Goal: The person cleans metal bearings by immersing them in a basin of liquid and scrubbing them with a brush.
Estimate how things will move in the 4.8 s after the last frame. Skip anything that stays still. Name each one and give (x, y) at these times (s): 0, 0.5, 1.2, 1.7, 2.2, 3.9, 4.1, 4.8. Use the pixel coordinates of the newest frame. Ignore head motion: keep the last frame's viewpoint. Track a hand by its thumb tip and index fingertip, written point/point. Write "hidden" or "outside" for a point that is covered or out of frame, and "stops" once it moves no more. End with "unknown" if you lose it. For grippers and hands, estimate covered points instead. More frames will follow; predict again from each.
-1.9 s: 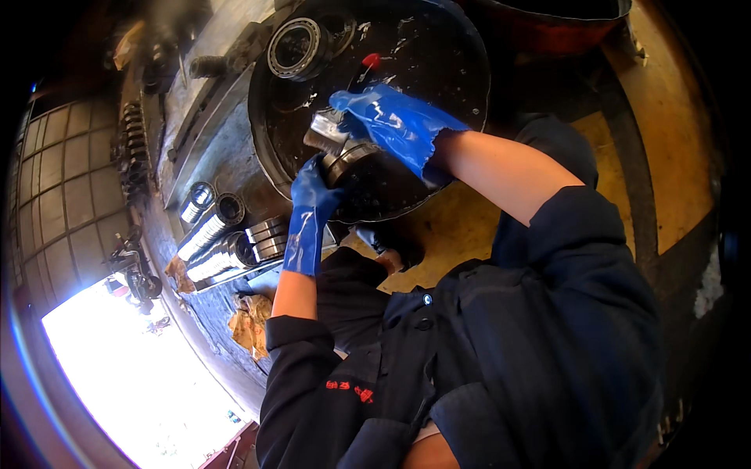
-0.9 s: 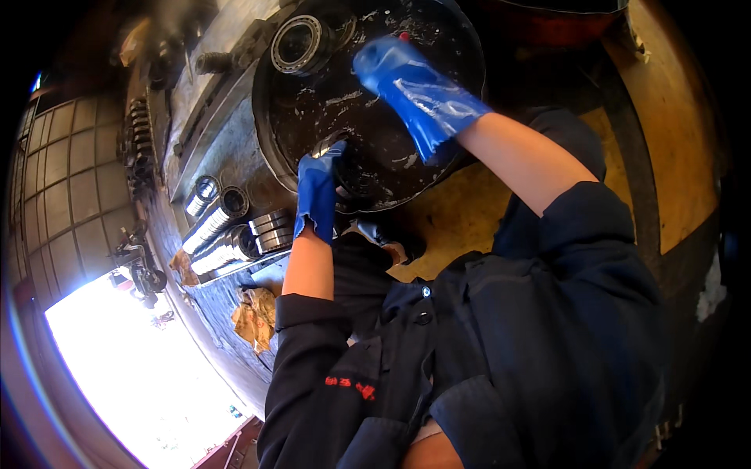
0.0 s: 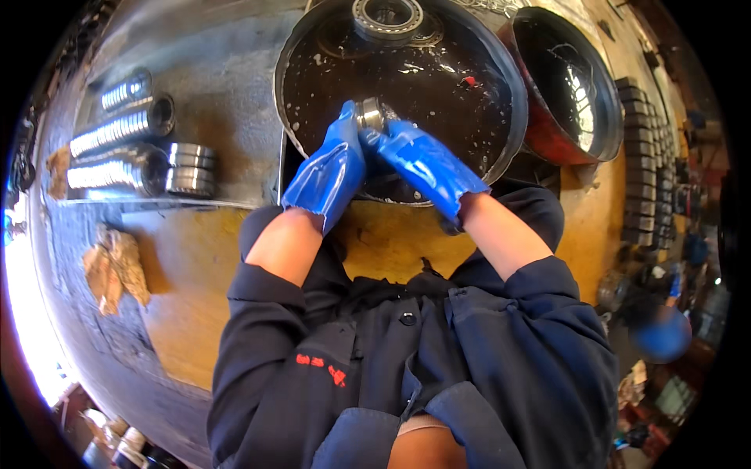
steel roller bearing: (371, 127) (389, 173) (391, 188) (390, 186) (389, 180) (344, 155) (250, 128) (229, 131)
left hand: (356, 102)/(381, 112) (385, 113)/(410, 116) (410, 110)/(433, 121) (416, 113)/(434, 127) (422, 116)/(436, 135) (377, 89)/(396, 105) (281, 67)/(299, 69) (233, 102)/(243, 99)
right hand: (370, 134)/(370, 135) (392, 151)/(416, 157) (408, 151)/(432, 145) (412, 146)/(430, 146) (410, 144)/(432, 146) (397, 118)/(421, 126) (329, 93)/(353, 96) (259, 121)/(269, 121)

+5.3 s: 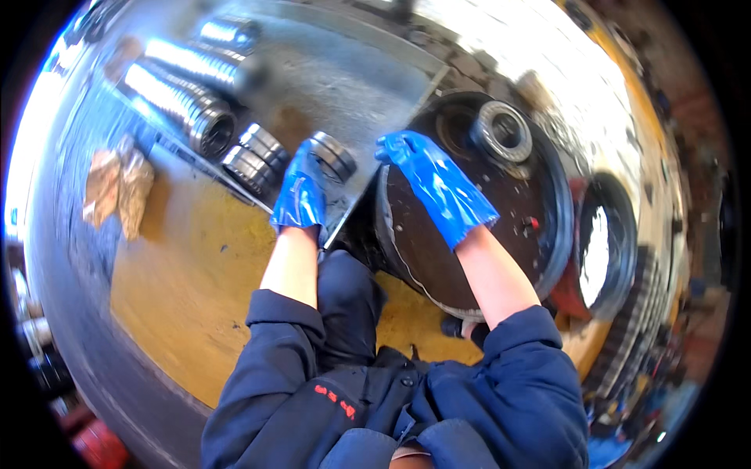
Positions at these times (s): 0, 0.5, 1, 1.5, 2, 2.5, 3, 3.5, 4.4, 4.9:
steel roller bearing: (330, 157) (345, 130) stops
steel roller bearing: (502, 132) (502, 132) (502, 132) (498, 137) (490, 197) (448, 237) (438, 225) stops
left hand: (318, 139)/(322, 140) (471, 231)/(476, 232) (461, 198)/(460, 208) (463, 205)/(457, 212) (467, 159)/(484, 177) (461, 201)/(459, 216) (454, 242)/(433, 204) (443, 234)/(422, 192) (445, 231)/(425, 197) (448, 232)/(428, 196)
right hand: (385, 150)/(378, 150) (479, 248)/(459, 234) (489, 185)/(503, 166) (483, 166)/(490, 152) (480, 196)/(476, 192) (437, 243)/(429, 232) (415, 261)/(412, 248) (413, 234)/(404, 221) (408, 240)/(401, 227) (404, 240)/(401, 225)

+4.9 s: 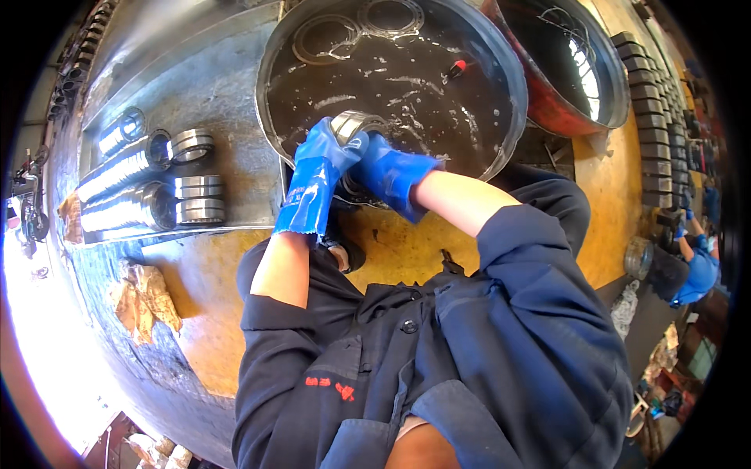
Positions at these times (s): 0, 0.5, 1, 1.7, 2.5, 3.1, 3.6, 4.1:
right hand: (338, 173)/(328, 162) (330, 163)/(316, 157) (336, 157)/(328, 149) (335, 164)/(327, 164) (338, 160)/(330, 152) stops

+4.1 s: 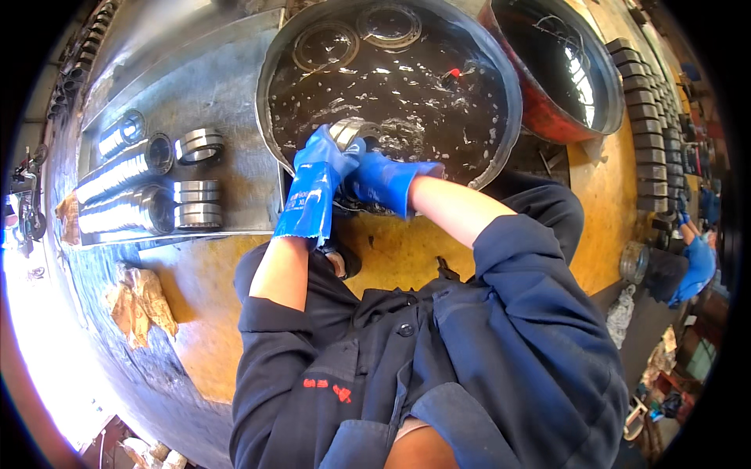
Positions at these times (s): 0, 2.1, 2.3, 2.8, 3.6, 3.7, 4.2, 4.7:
steel roller bearing: (354, 144) (335, 152) (335, 162) (337, 148) (336, 166) (337, 161) (347, 159) (343, 160)
left hand: (358, 145)/(321, 131) (350, 141)/(319, 133) (346, 138)/(322, 134) (350, 157)/(304, 150) (332, 142)/(326, 134) (344, 140)/(326, 140) (351, 150)/(348, 153) (340, 150)/(345, 149)
right hand: (334, 165)/(325, 160) (327, 168)/(319, 170) (342, 174)/(334, 170) (406, 176)/(393, 159) (385, 186)/(378, 182) (386, 179)/(378, 174) (374, 171)/(370, 171) (357, 157)/(356, 166)

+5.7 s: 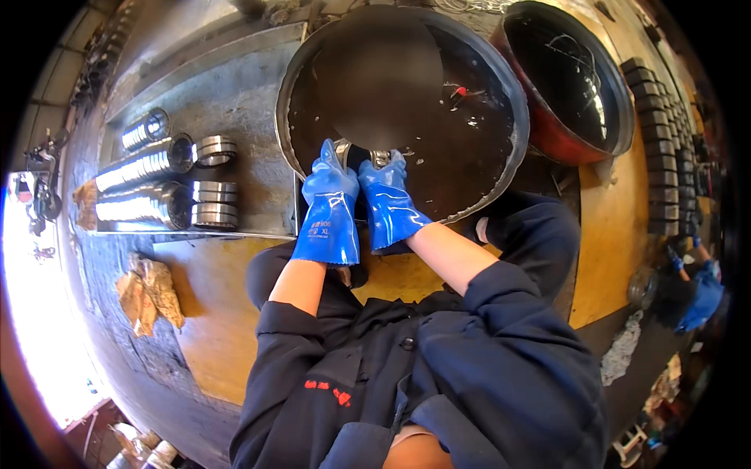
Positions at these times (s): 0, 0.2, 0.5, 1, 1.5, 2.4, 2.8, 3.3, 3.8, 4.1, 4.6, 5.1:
right hand: (361, 161)/(386, 150) (346, 158)/(341, 156) (354, 161)/(358, 153) (352, 149)/(346, 149) (351, 147)/(346, 150) (356, 162)/(361, 149) (355, 185)/(369, 151) (364, 183)/(384, 156) (363, 170)/(375, 145) (348, 153)/(353, 144) (354, 157)/(350, 152) (351, 159)/(353, 147)

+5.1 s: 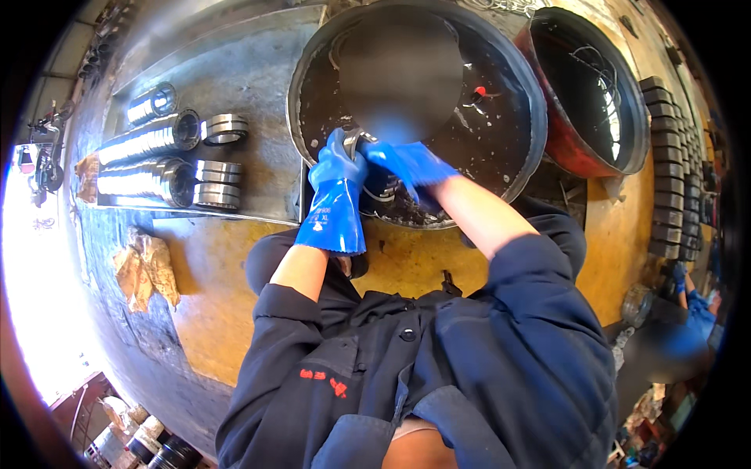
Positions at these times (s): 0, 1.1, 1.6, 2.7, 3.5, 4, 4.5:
right hand: (364, 151)/(367, 138) (365, 143)/(370, 137) (364, 151)/(365, 150) (364, 147)/(371, 141) (374, 170)/(382, 147) (368, 163)/(383, 135) (371, 159)/(382, 139)

